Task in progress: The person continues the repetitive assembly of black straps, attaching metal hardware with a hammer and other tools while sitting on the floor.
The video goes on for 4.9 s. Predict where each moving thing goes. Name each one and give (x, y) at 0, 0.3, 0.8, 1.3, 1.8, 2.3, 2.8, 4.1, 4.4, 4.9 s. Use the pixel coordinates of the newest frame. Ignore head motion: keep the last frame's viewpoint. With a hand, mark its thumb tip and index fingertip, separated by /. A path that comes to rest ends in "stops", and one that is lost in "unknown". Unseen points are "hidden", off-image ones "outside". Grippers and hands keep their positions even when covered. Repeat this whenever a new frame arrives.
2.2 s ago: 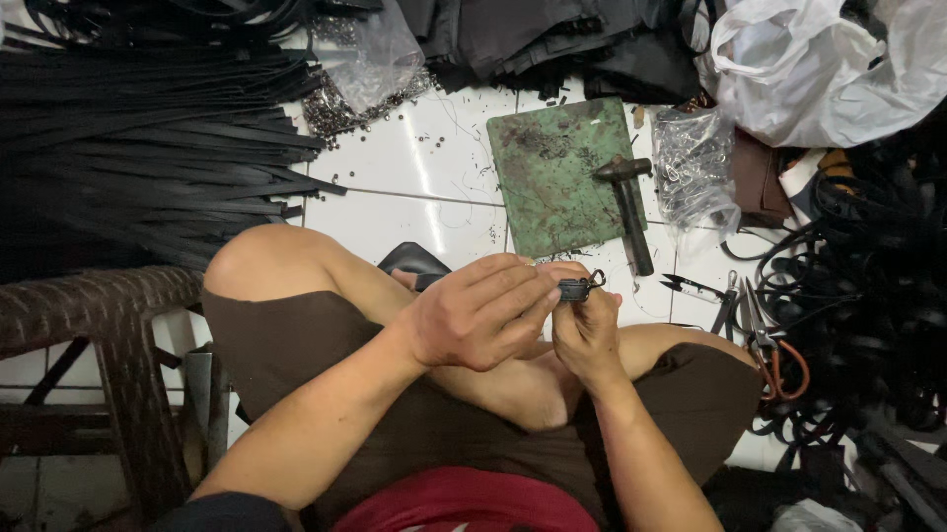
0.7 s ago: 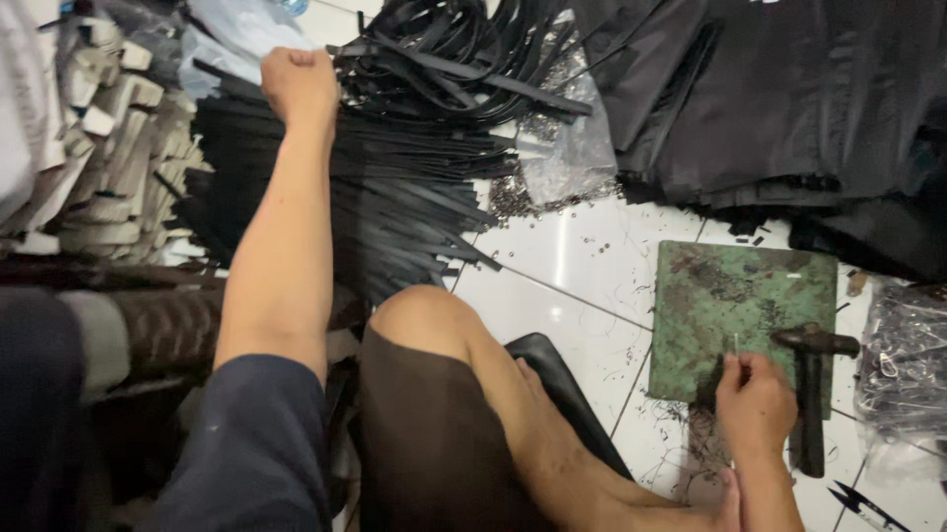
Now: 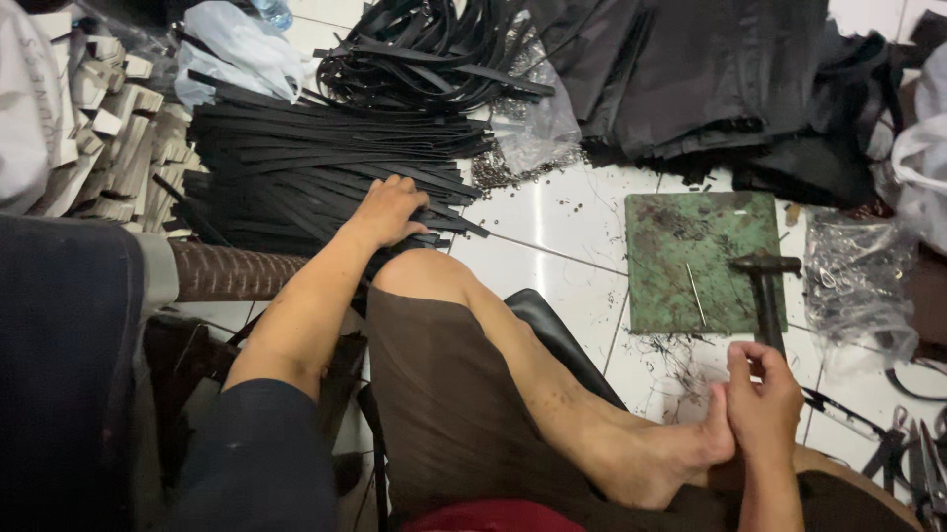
flat black strap: hidden (436, 227) (633, 340) (676, 401) (703, 402) (652, 461) (647, 396) (625, 455) (615, 467) (615, 479)
orange-handled scissors: (929, 470) (929, 470) (929, 470) (929, 470) (929, 470) (929, 470) (929, 470) (915, 483) (924, 483) outside
left hand: (425, 232)/(423, 208) (438, 219)/(431, 218) (627, 342)/(629, 341) (587, 384)/(590, 381) (517, 343)/(509, 330) (552, 316)/(539, 323) (467, 279)/(442, 269) (659, 374)/(660, 360) (645, 376)/(651, 367) (634, 402)/(648, 380)
right hand: (737, 351)/(736, 349) (745, 367)/(740, 364) (715, 389)/(713, 367) (840, 448)/(838, 451) (921, 495)/(920, 500) (851, 522)/outside (861, 522)/(854, 531) (897, 500)/(927, 486) (904, 499)/outside outside/(911, 513)

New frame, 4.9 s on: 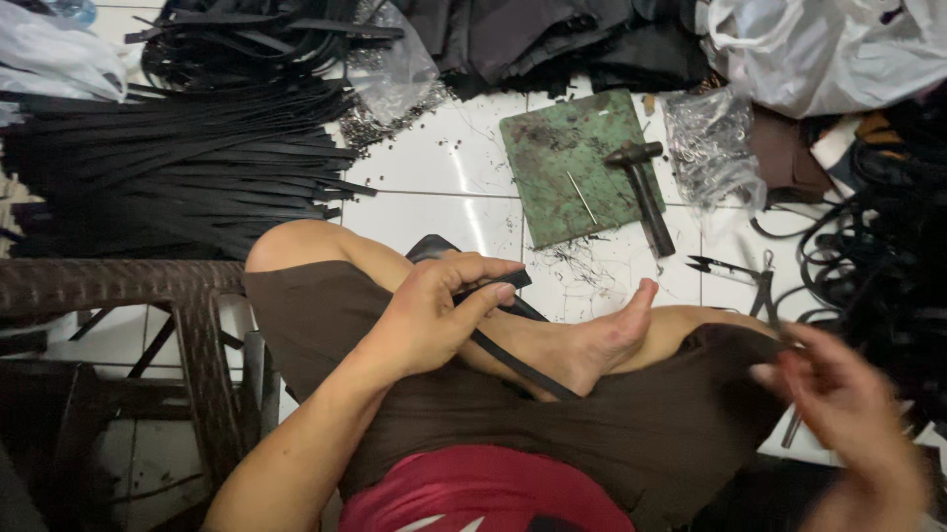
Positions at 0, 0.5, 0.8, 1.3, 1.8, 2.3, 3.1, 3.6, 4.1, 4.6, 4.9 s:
flat black strap: (512, 364) (511, 363) (511, 362) (511, 361) (510, 360) (509, 360) (262, 450) (268, 420) (274, 423) (416, 355) (545, 293)
orange-handled scissors: (787, 349) (579, 383) (577, 386) (574, 383) (572, 383) (570, 380) (746, 234) (754, 239) (758, 240) (839, 337) (777, 427)
left hand: (510, 289)/(524, 269) (520, 318)/(540, 295) (519, 315)/(534, 296) (519, 311)/(533, 297) (519, 315)/(533, 300) (516, 312)/(529, 300) (341, 505)/(334, 491) (323, 463)/(324, 446) (349, 463)/(336, 443) unknown
right hand: (784, 367)/(783, 330) (599, 422)/(558, 392) (587, 417)/(553, 392) (584, 414)/(551, 390) (589, 420)/(548, 391) (575, 409)/(548, 390) (724, 227)/(751, 234) (741, 240)/(765, 243) (745, 240)/(767, 243) (801, 330)/(837, 334) (725, 426)/(769, 424)

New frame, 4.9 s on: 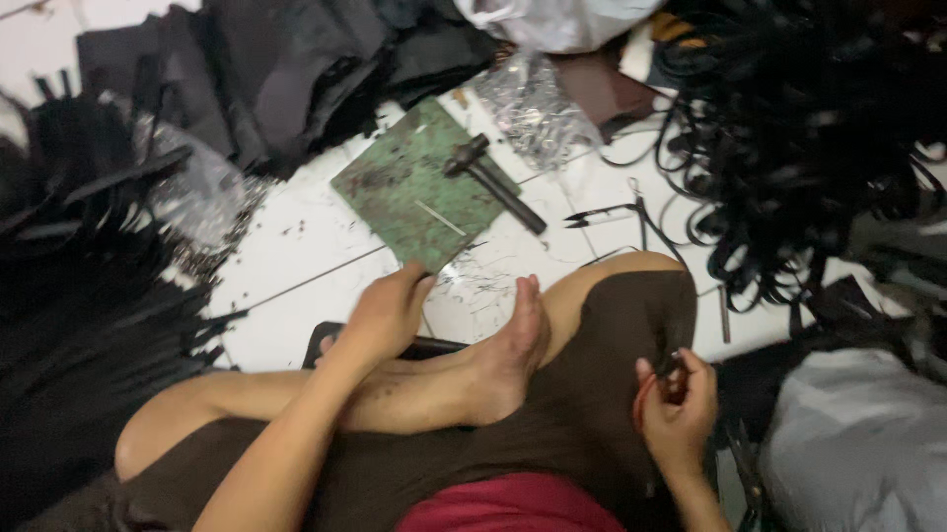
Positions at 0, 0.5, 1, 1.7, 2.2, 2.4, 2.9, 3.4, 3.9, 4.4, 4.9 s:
flat black strap: (422, 344) (314, 325) (313, 318) (334, 328) (286, 341) (263, 355) (255, 364) (267, 359) (291, 348) (292, 342) (267, 346)
orange-handled scissors: (666, 372) (675, 372) (683, 366) (692, 341) (670, 204) (524, 318) (441, 372) (498, 347) (661, 207) (641, 214) (641, 214)
left hand: (426, 285)/(418, 292) (464, 303)/(463, 304) (441, 309)/(438, 310) (449, 312)/(446, 307) (379, 303)/(384, 294) (386, 299)/(397, 282) (379, 317)/(392, 302) (384, 309)/(396, 293) (383, 283)/(378, 278) (371, 282)/(362, 281) (374, 281)/(370, 265)
right hand: (646, 370)/(679, 351) (647, 367)/(680, 354) (653, 357)/(685, 346) (664, 330)/(688, 319) (657, 207)/(658, 203) (546, 289)/(525, 332) (460, 391)/(446, 378) (517, 326)/(501, 343) (660, 225)/(675, 198) (566, 157)/(567, 151) (591, 153)/(591, 153)

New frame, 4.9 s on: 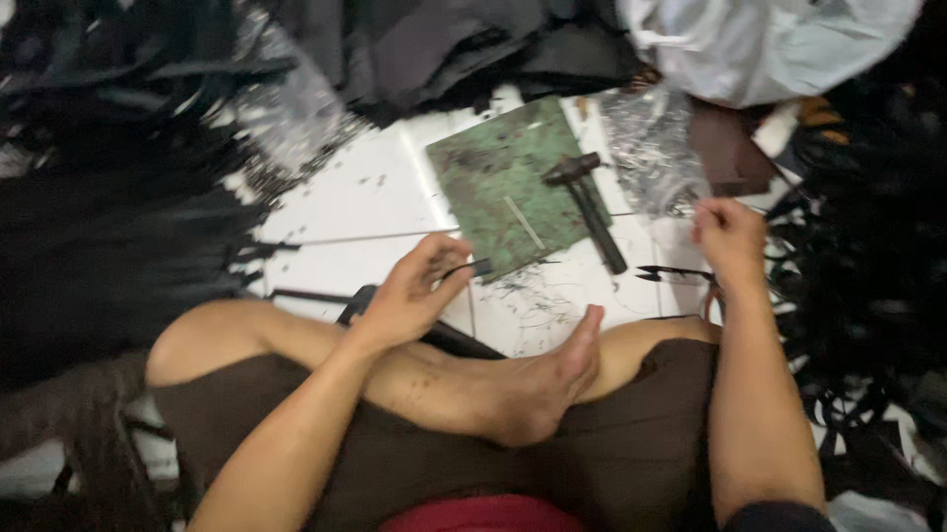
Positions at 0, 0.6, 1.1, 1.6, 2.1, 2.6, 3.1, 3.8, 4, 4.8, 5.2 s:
flat black strap: (340, 300) (340, 305) (347, 301) (330, 305) (331, 305) (341, 304) (338, 300) (186, 292) (269, 336) (471, 369) (486, 377)
metal swivel clasp: hidden hidden (635, 250) (539, 306) (514, 304) (502, 318) (558, 294) (512, 341) (480, 343) (552, 340) (531, 347)
left hand: (467, 271)/(468, 253) (468, 280)/(471, 266) (486, 292)/(489, 278) (482, 313)/(487, 301) (487, 317)/(496, 305) (495, 332)/(498, 316) (488, 317)/(493, 309) (11, 231)/outside (467, 415)/(444, 368) (479, 370)/(495, 378) (483, 387)/(497, 399)
right hand: (699, 211)/(698, 210) (663, 216)/(667, 210) (640, 250)/(645, 234) (543, 297)/(549, 284) (525, 310)/(532, 300) (511, 320)/(512, 304) (562, 291)/(556, 280) (514, 344)/(510, 331) (486, 342)/(481, 325) (556, 334)/(567, 318) (536, 338)/(540, 321)

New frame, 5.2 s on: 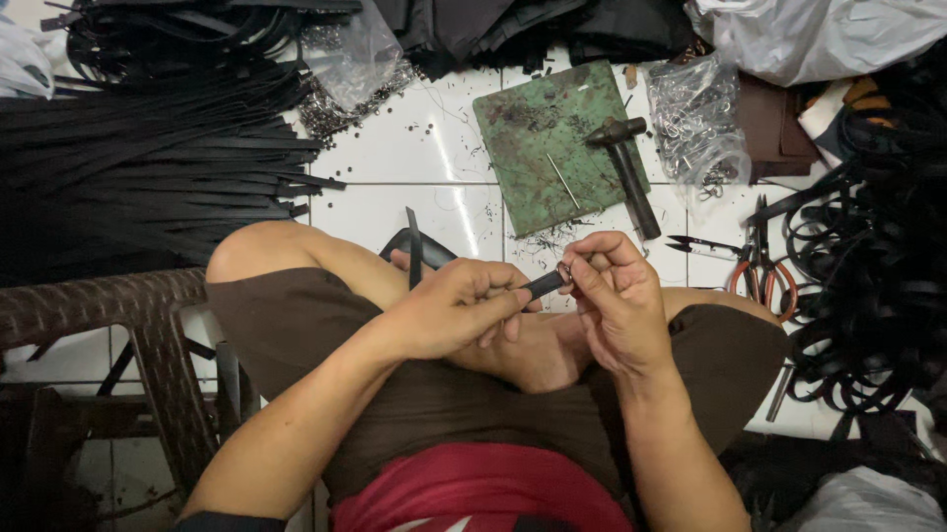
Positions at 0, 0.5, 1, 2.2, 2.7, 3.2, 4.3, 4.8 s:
flat black strap: (525, 291) (535, 288) (555, 282) (491, 281) (494, 306) (500, 309) (590, 360) (568, 303)
orange-handled scissors: (759, 262) (759, 262) (759, 262) (649, 365) (584, 389) (584, 390) (616, 432) (616, 432)
metal swivel clasp: (568, 272) (532, 285) (535, 269) (510, 276) (513, 301) (516, 304) (568, 337) (540, 300)
left hand: (522, 299)/(533, 314) (523, 297)/(534, 314) (536, 272)/(549, 245) (527, 282)/(548, 262) (528, 311)/(546, 293) (530, 315)/(547, 295) (578, 368)/(568, 324) (557, 311)/(557, 307)
right hand: (575, 262)/(579, 249) (549, 283)/(549, 263) (565, 284)/(560, 275) (661, 394)/(632, 357) (602, 432)/(553, 389) (608, 432)/(548, 393) (604, 407)/(620, 365) (600, 286)/(595, 308)

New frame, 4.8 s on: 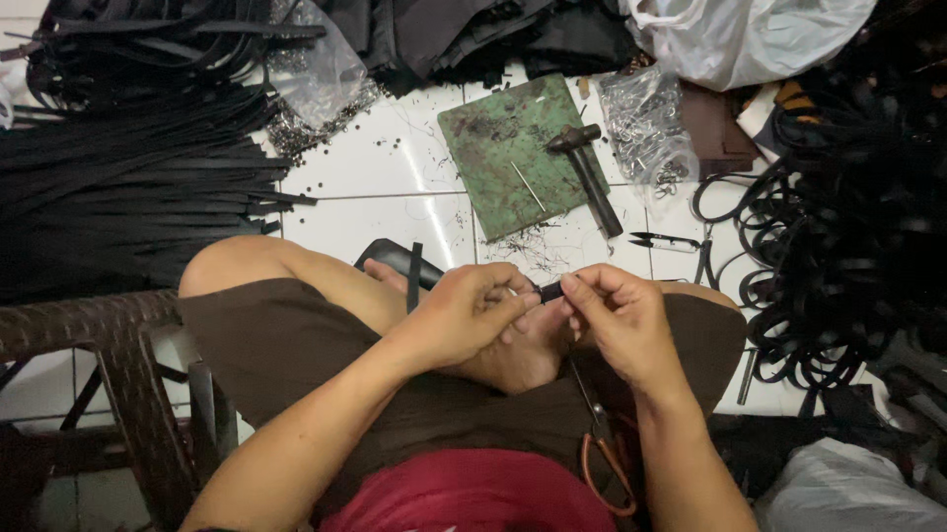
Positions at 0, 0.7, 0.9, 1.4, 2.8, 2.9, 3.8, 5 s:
flat black strap: (540, 296) (515, 311) (508, 304) (517, 307) (456, 212) (414, 194) (477, 181) (416, 217)
metal swivel clasp: (513, 294) (548, 301) (553, 304) (566, 308) (566, 214) (545, 201) (505, 188) (507, 193)
left hand: (530, 303)/(530, 300) (524, 298)/(537, 313) (527, 310)/(536, 315) (529, 313)/(534, 312) (380, 207)/(375, 213) (309, 194)/(304, 195) (462, 182)/(461, 188) (484, 203)/(484, 205)
right hand: (568, 277)/(566, 298) (531, 311)/(529, 294) (530, 310)/(528, 300) (544, 312)/(539, 302) (537, 215)/(542, 220) (517, 198)/(523, 205) (488, 195)/(497, 189) (500, 195)/(493, 194)

